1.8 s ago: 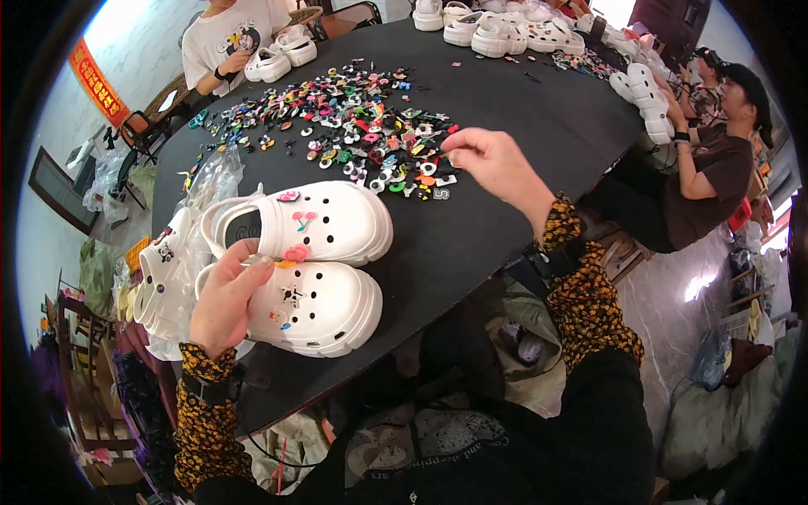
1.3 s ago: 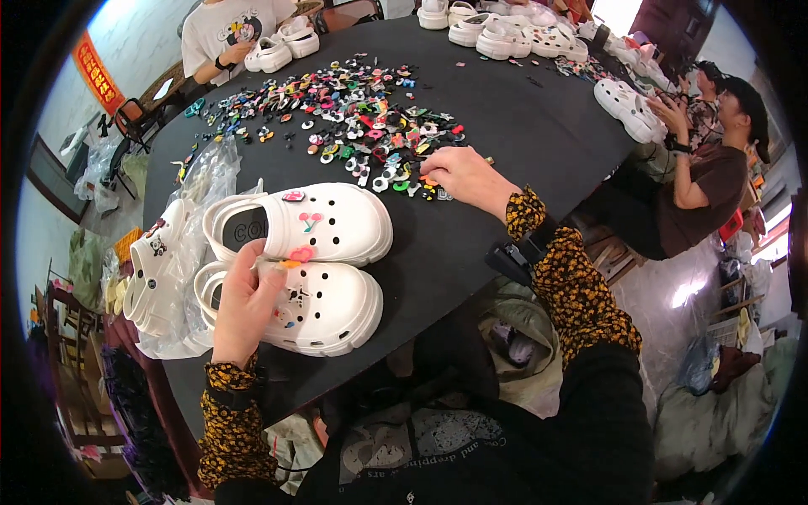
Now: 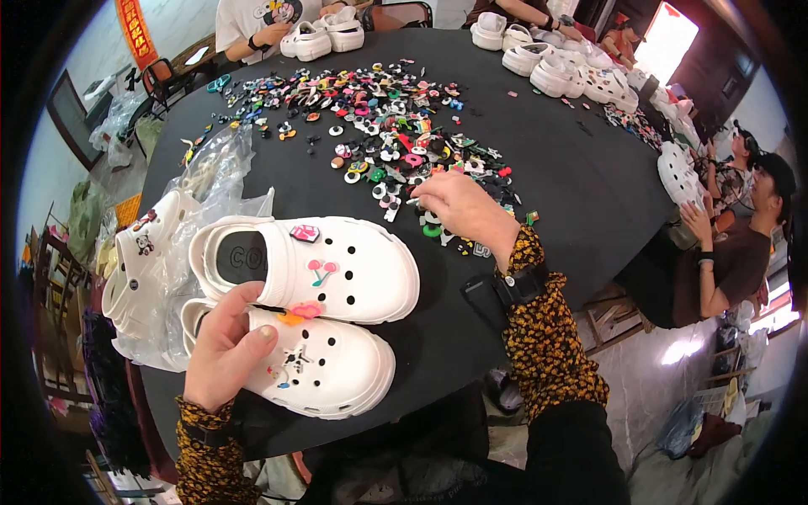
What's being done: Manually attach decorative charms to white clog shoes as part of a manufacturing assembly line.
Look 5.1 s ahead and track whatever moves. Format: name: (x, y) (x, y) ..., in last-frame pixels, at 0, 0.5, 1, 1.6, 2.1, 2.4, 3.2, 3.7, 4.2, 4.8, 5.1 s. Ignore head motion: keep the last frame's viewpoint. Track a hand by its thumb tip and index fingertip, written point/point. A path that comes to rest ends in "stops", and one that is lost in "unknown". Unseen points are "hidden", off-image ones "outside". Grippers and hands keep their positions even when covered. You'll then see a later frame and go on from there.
brown and green coconut charm: hidden hidden hidden hidden hidden hidden (430, 180) (399, 183) (349, 250) stops
left hand: (273, 330)/(273, 285) (271, 332)/(270, 287) (271, 330)/(270, 285) (271, 330)/(269, 284) (273, 328)/(271, 284) (272, 329)/(269, 284) (277, 326)/(278, 297) (282, 321)/(284, 294) (286, 320)/(292, 293) stops
right hand: (422, 201)/(417, 197) (435, 183)/(425, 184) (440, 193)/(427, 188) (441, 190)/(428, 182) (452, 192)/(438, 187) (444, 183)/(441, 179) (438, 179)/(437, 175) (414, 185)/(412, 178) (377, 246)/(376, 238) (376, 248)/(374, 241) (377, 250)/(373, 244)

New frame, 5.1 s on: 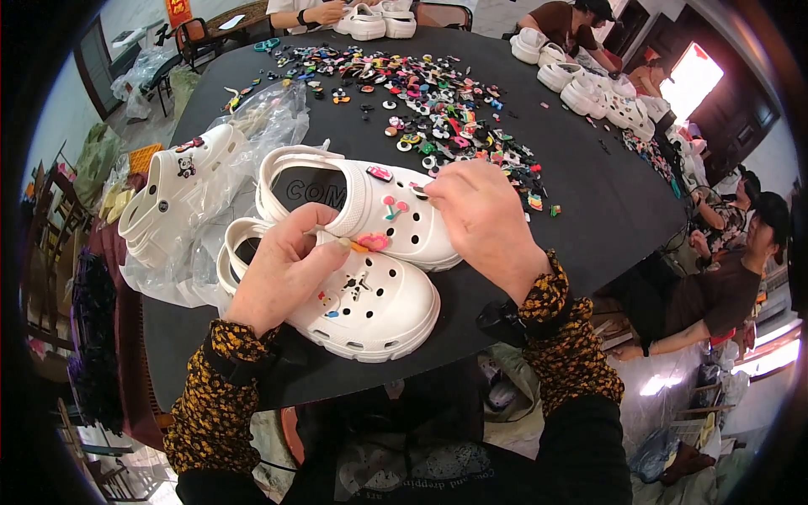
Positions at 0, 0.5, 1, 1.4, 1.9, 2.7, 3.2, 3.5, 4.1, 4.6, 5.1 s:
brown and green coconut charm: (419, 192) (419, 211) (414, 214) (411, 215) (405, 215) (420, 211) stops
pink heart charm: hidden hidden hidden hidden hidden hidden hidden hidden (447, 177) (463, 167) (478, 155)
left hand: (342, 252)/(347, 229) (344, 250)/(349, 225) (341, 251)/(349, 225) (342, 249)/(351, 224) (343, 249)/(354, 226) (338, 251)/(347, 220) (322, 255)/(325, 214) (321, 255)/(323, 213) (322, 255)/(323, 215) (323, 256)/(328, 216) (323, 258)/(329, 217)
right hand: (440, 201)/(439, 194) (436, 226)/(438, 219) (436, 242)/(430, 225) (448, 245)/(425, 223) (426, 251)/(421, 231) (488, 148)/(464, 139) (480, 165)/(467, 161) (451, 175)/(438, 162) (448, 186)/(444, 169) (466, 176)/(457, 152) (482, 166)/(477, 136)

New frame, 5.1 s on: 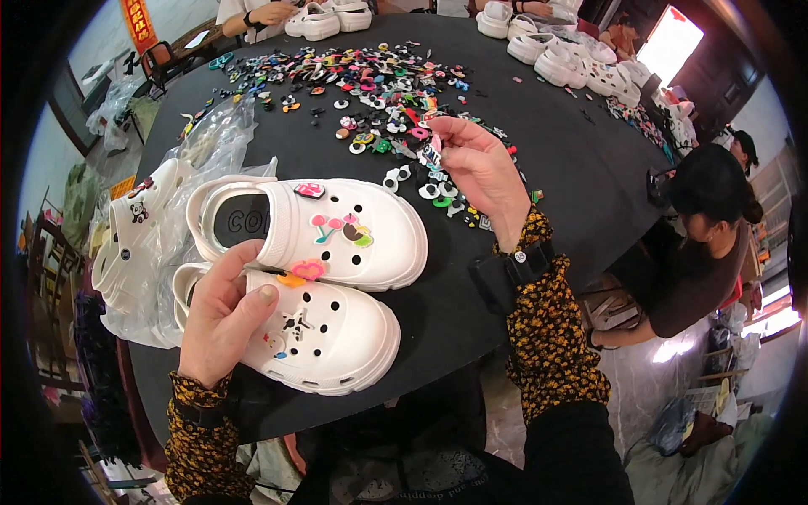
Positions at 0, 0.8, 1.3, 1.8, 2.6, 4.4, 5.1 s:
white clog with cherry charm: (317, 231) (316, 232) (314, 230) (314, 219) (302, 226) (292, 235) (281, 247)
white clog with cow charm: (303, 331) (302, 329) (304, 326) (301, 326) (294, 330) (292, 330) (281, 341)
pink heart charm: (436, 146) (438, 135) (440, 135) (344, 306) (341, 314) (330, 311) (341, 307)
left hand: (267, 294)/(272, 246) (272, 292)/(271, 245) (281, 282)/(279, 231) (284, 276)/(286, 226) (281, 281)/(284, 217) (292, 305)/(311, 273) (224, 306)/(225, 275)
right hand: (442, 159)/(432, 125) (443, 145)/(442, 129) (441, 139)/(436, 123) (358, 318)/(338, 310) (356, 328)/(338, 324) (357, 349)/(336, 329) (356, 183)/(321, 185)

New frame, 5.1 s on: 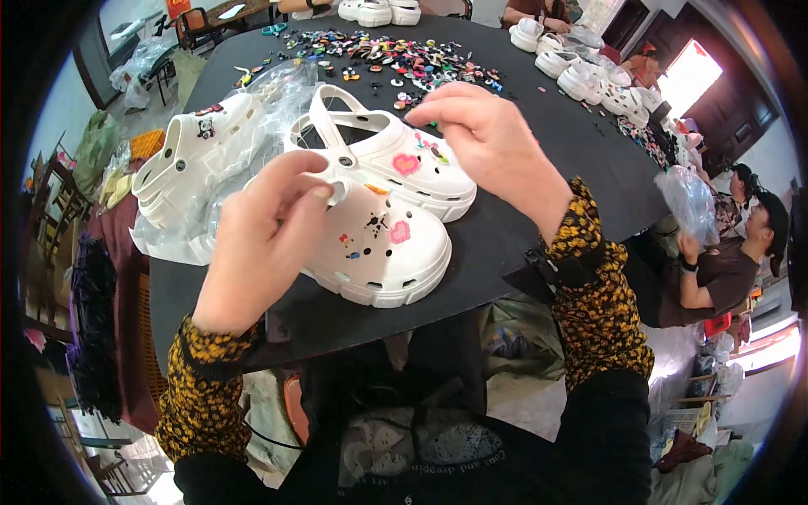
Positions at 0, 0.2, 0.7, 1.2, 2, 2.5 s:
white clog with cherry charm: (385, 158) (385, 158) (356, 158) (393, 146) (667, 133) (670, 79)
white clog with cow charm: (360, 240) (348, 239) (348, 239) (361, 237) (639, 132) (649, 77)
left hand: (318, 198)/(322, 174) (264, 217)/(273, 200) (241, 255)/(255, 247) (244, 259)/(256, 254) (332, 232)/(344, 227) (566, 234)/(327, 16)
right hand: (447, 125)/(419, 122) (400, 125)/(373, 124) (381, 158)/(344, 156) (375, 227)/(362, 193) (609, 115)/(607, 107) (548, 207)/(549, 196)

